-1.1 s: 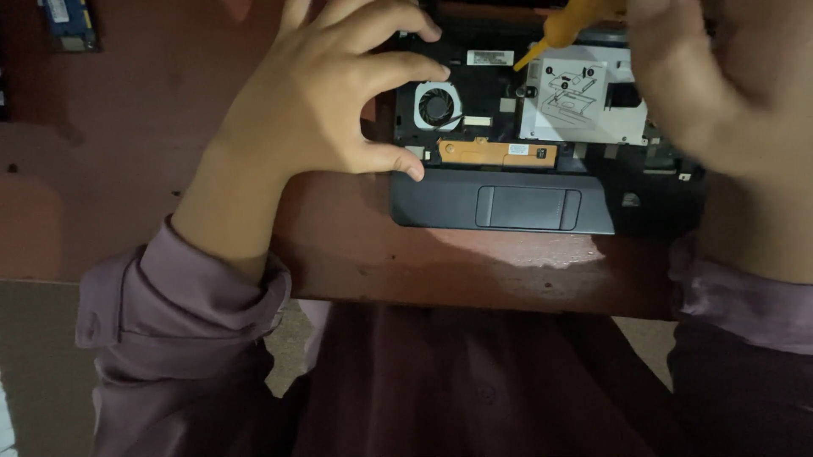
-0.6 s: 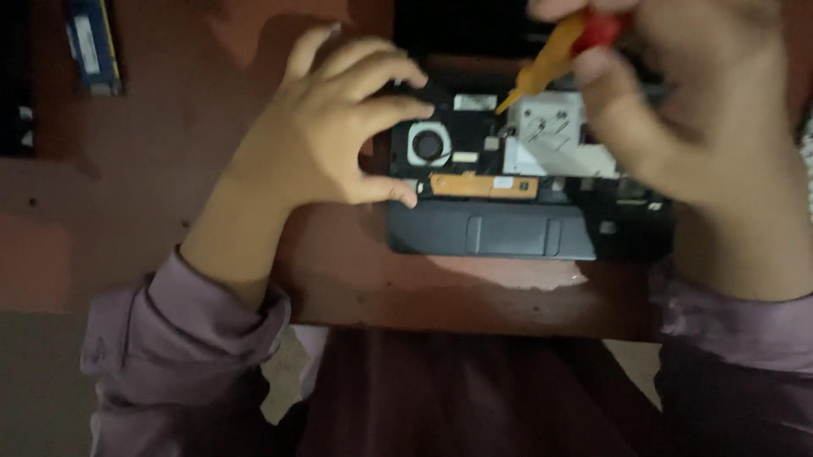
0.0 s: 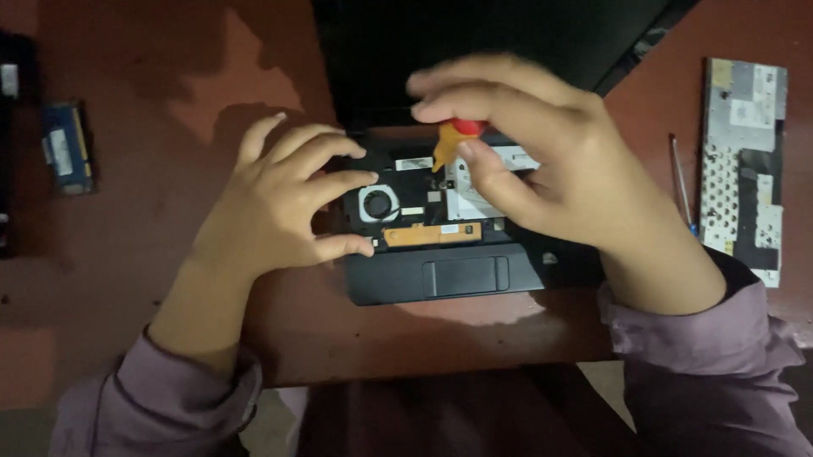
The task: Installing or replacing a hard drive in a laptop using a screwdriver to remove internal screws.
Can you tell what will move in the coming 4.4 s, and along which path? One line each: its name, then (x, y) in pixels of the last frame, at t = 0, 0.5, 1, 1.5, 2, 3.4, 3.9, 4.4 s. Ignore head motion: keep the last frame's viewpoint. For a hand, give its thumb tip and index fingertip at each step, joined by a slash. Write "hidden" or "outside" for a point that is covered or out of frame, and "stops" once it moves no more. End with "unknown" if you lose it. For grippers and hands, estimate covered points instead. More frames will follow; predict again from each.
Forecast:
yellow screwdriver with red cap: (450, 141) (443, 140) (448, 144) (455, 139) (452, 141) hidden (469, 127) (483, 117)
right hand: (458, 134)/(421, 110) (462, 131)/(418, 100) (457, 140)/(428, 106) (468, 134)/(448, 100) (460, 133)/(430, 93) unknown

